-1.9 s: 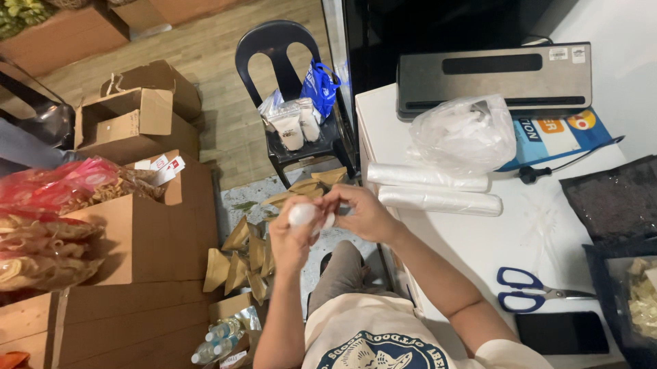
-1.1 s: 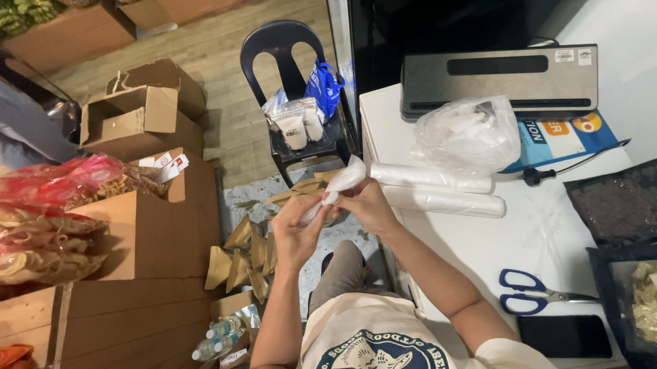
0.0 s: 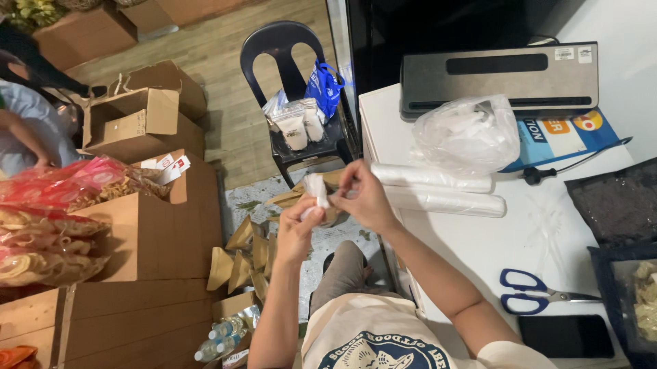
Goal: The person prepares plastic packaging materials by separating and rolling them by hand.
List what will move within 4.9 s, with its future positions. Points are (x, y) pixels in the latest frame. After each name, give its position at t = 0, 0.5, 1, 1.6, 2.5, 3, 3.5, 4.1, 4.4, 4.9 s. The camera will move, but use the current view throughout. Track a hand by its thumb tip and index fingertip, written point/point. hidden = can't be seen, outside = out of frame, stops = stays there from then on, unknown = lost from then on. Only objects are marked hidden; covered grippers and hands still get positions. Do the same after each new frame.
roll of clear plastic bags: (445, 202) (445, 202) (445, 202) (445, 202) (438, 208) (351, 173) (354, 170) (349, 186) (340, 213) (334, 215)
left hand: (325, 215)/(328, 216) (322, 206)/(323, 206) (319, 195)/(312, 190) (445, 148)/(448, 139) (422, 232)/(423, 207) (361, 206)/(356, 189) (369, 205)/(368, 183) (345, 207)/(345, 184) (313, 207)/(340, 197) (320, 212)/(344, 191)
right hand: (328, 206)/(343, 187) (323, 207)/(322, 201) (346, 186)/(344, 187) (499, 136)/(513, 123) (428, 148)/(427, 138) (413, 155)/(418, 139) (356, 168)/(358, 157) (361, 171)/(355, 167) (350, 201)/(335, 198) (400, 165)/(383, 167)

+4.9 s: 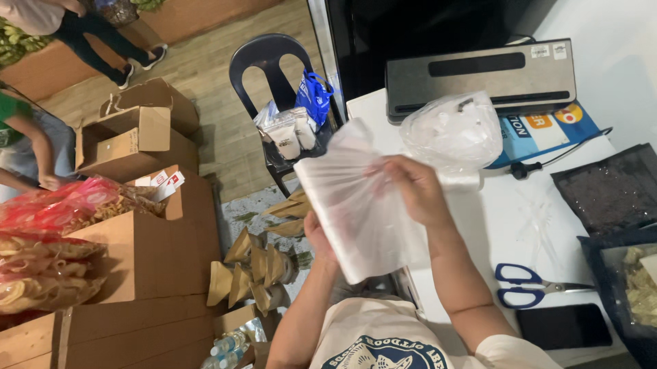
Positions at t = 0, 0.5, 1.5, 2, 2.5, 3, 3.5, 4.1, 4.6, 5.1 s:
roll of clear plastic bags: (328, 221) (327, 227) (314, 228) (312, 232) (335, 236) (321, 207) (379, 208) (437, 209) stops
thin translucent plastic bag: (372, 200) (404, 205) (457, 206) (439, 199) (375, 230) (536, 176) (434, 202) (363, 199) (333, 200) (330, 200)
left hand: (315, 219)/(338, 197) (311, 223)/(326, 196) (308, 209)/(322, 197) (301, 209)/(308, 193) (342, 200)/(331, 214) (269, 195)/(286, 193) (359, 203)/(345, 192) (339, 191)/(333, 190) (258, 197)/(262, 199) (327, 202)/(295, 187)
right hand: (389, 167)/(373, 170) (468, 131)/(449, 140) (603, 142)/(606, 113) (558, 142)/(545, 133) (399, 181)/(405, 187) (608, 131)/(609, 124) (401, 144)/(392, 143) (337, 183)/(347, 167) (350, 192)/(344, 169) (347, 208)/(336, 185)

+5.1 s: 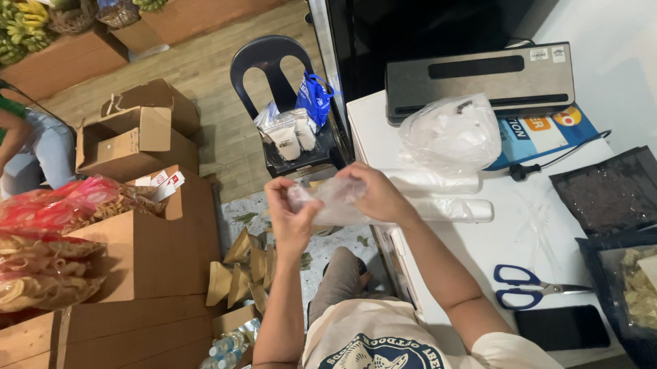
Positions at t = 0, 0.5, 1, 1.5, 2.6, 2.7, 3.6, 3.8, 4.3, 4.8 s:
thin translucent plastic bag: (328, 200) (334, 180) (341, 184) (338, 186) (310, 199) (313, 194) (334, 188) (326, 189) (319, 206) (314, 199)
left hand: (326, 202)/(294, 186) (293, 197)/(292, 189) (324, 217)/(316, 199) (325, 223)/(311, 206) (261, 207)/(265, 207) (274, 212)/(270, 210) (306, 223)/(296, 208) (288, 219)/(280, 210) (286, 234)/(280, 221) (279, 230)/(272, 224)
right hand: (345, 208)/(335, 185) (375, 161)/(365, 158) (371, 152)/(374, 158) (365, 162)/(365, 147) (367, 194)/(343, 179) (369, 185)/(348, 162) (373, 163)/(369, 147) (372, 172)/(373, 162) (367, 193)/(358, 174) (359, 179)/(359, 170)

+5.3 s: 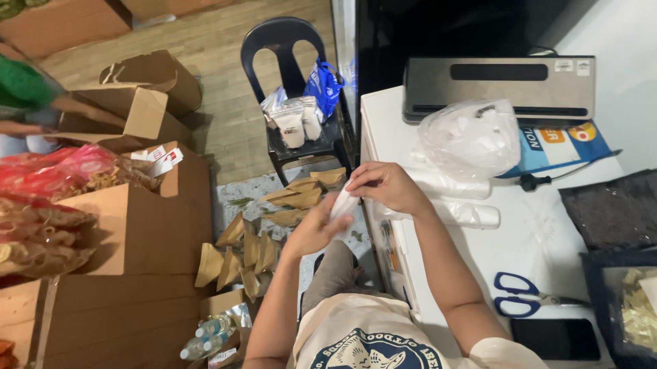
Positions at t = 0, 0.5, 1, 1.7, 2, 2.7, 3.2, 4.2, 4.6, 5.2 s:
thin translucent plastic bag: (345, 202) (339, 209) (335, 214) (354, 197) (352, 203) (349, 225) (352, 225) (302, 190) (329, 201) (320, 196)
left hand: (350, 223)/(347, 211) (330, 228)/(330, 235) (323, 237)/(318, 246) (332, 221)/(334, 235) (337, 226)/(343, 219) (364, 233)/(360, 230) (369, 243)/(362, 248) (301, 189)/(304, 179) (335, 212)/(337, 219) (327, 218)/(326, 215)
right hand: (352, 200)/(351, 193) (343, 217)/(332, 188) (352, 221)/(348, 220) (366, 172)/(378, 187) (360, 178)/(373, 182) (341, 198)/(358, 200) (341, 191)/(357, 197) (320, 213)/(330, 222) (325, 196)/(332, 204) (332, 213)/(327, 202)

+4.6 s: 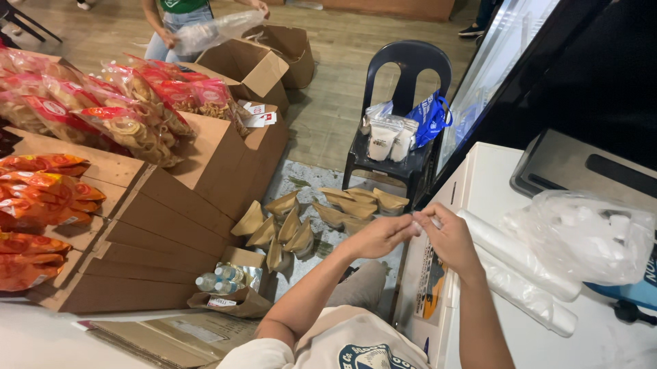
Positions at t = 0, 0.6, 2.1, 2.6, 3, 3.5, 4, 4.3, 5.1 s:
thin translucent plastic bag: (417, 222) (409, 213) (415, 226) (424, 209) (412, 237) (404, 215) (402, 220) (400, 207) (400, 210)
left hand: (416, 235)/(414, 242) (408, 236)/(408, 232) (413, 243)/(423, 240) (414, 246)/(422, 240) (419, 238)/(424, 234) (401, 221)/(409, 216) (401, 224)/(410, 216) (398, 211)/(404, 210) (398, 230)/(395, 212)
right hand: (418, 216)/(419, 226) (410, 234)/(410, 222) (426, 204)/(427, 212) (436, 202)/(429, 210) (416, 232)/(405, 221) (413, 219)/(417, 203) (408, 217)/(406, 207) (402, 222)/(404, 216) (392, 218)/(394, 213)

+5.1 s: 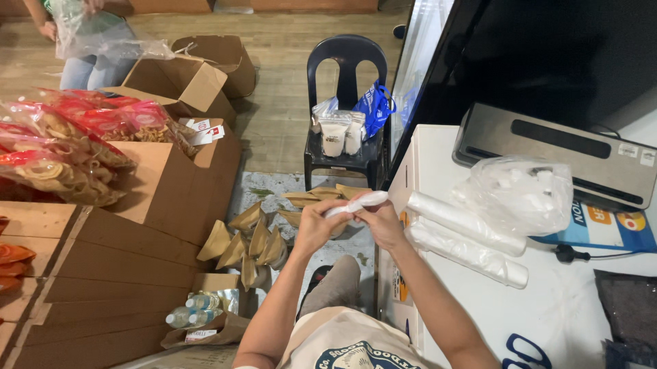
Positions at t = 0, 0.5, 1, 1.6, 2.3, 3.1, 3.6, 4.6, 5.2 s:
roll of clear plastic bags: (469, 254) (469, 254) (469, 254) (469, 254) (469, 254) (469, 254) (469, 254) (405, 212) (426, 241)
thin translucent plastic bag: (356, 204) (355, 204) (341, 194) (346, 196) (360, 195) hidden hidden hidden hidden
left hand: (358, 224)/(352, 207) (354, 221)/(349, 211) (339, 211)/(334, 206) (357, 213)/(357, 207) (362, 209)/(367, 204) (472, 197)/(479, 187) (432, 175)/(431, 175) (406, 223)/(424, 214) (423, 228)/(442, 220)
right hand: (350, 214)/(352, 208) (349, 213)/(351, 205) (352, 207)/(363, 197) (361, 206)/(356, 200) (370, 207)/(367, 197) (519, 200)/(526, 191) (457, 270)/(463, 237) (419, 212)/(415, 203) (538, 198)/(533, 207)

